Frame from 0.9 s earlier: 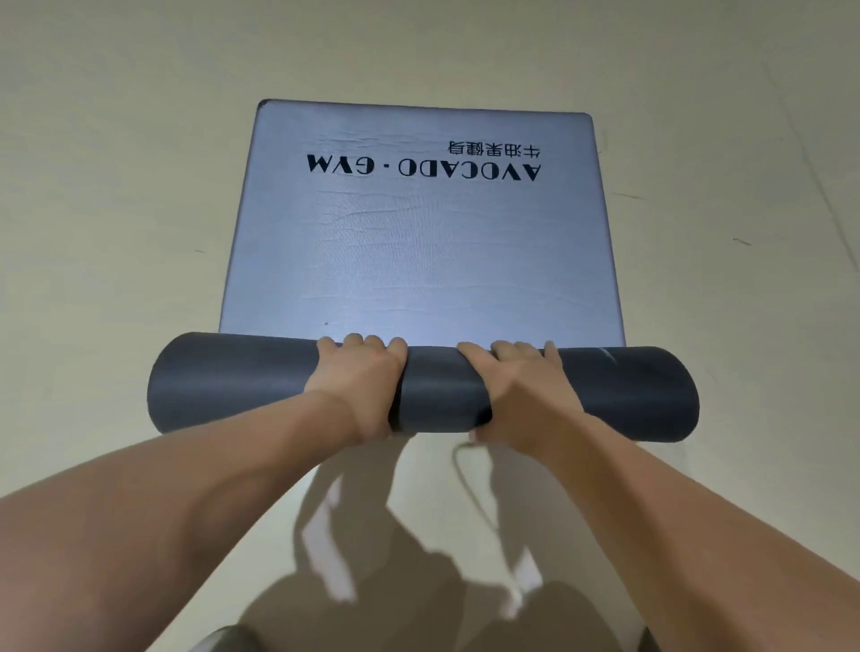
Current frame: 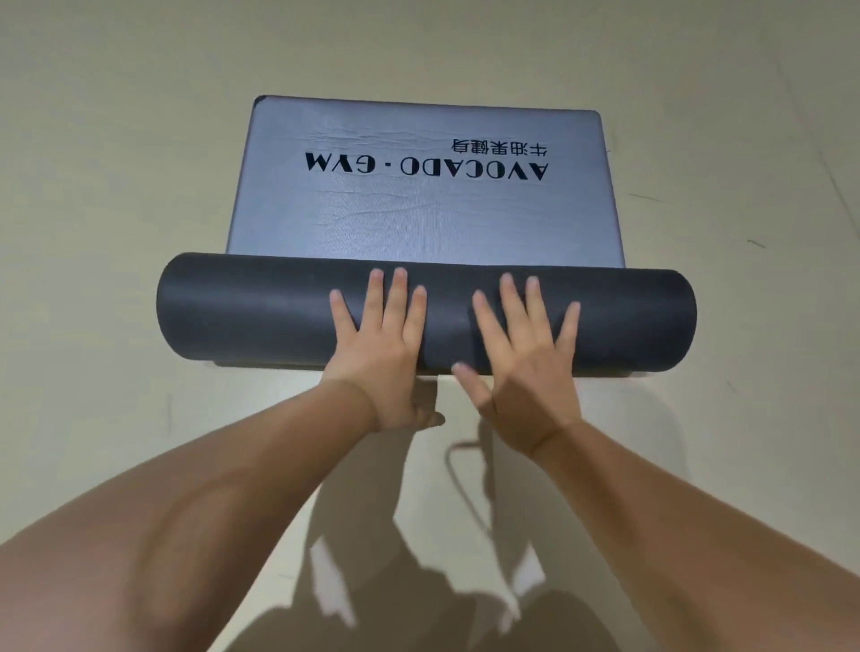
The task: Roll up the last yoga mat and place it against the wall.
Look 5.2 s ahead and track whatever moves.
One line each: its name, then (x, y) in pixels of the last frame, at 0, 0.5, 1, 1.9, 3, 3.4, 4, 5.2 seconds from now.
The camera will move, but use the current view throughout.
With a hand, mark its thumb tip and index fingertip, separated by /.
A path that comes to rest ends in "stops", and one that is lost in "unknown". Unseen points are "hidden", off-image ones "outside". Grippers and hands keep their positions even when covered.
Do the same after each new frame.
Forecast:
dark gray yoga mat: (430, 309) (433, 248) (433, 250) (412, 340) (427, 230) (426, 277) (412, 387) hidden
left hand: (449, 409)/(409, 283) (440, 322)/(422, 201) (406, 291)/(420, 229) (385, 360)/(410, 285) (406, 275)/(429, 177) (395, 294)/(432, 228) (363, 375)/(399, 279) unknown
right hand: (456, 360)/(481, 295) (459, 323)/(479, 200) (471, 304)/(472, 221) (428, 349)/(455, 279) (459, 280)/(449, 169) (441, 321)/(445, 231) (388, 442)/(451, 333) unknown

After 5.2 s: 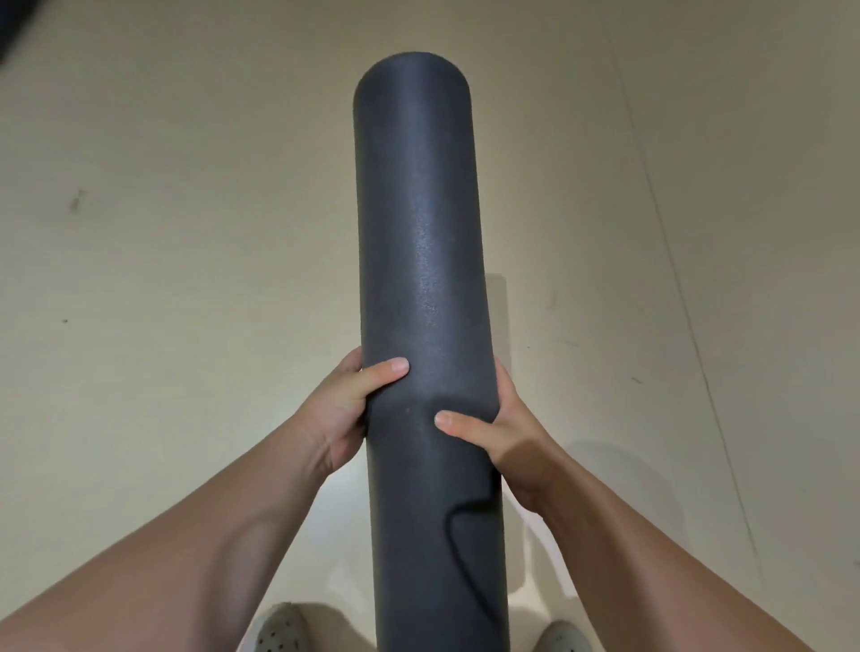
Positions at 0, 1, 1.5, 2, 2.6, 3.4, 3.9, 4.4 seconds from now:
dark gray yoga mat: (429, 376) hidden hidden outside outside outside outside outside

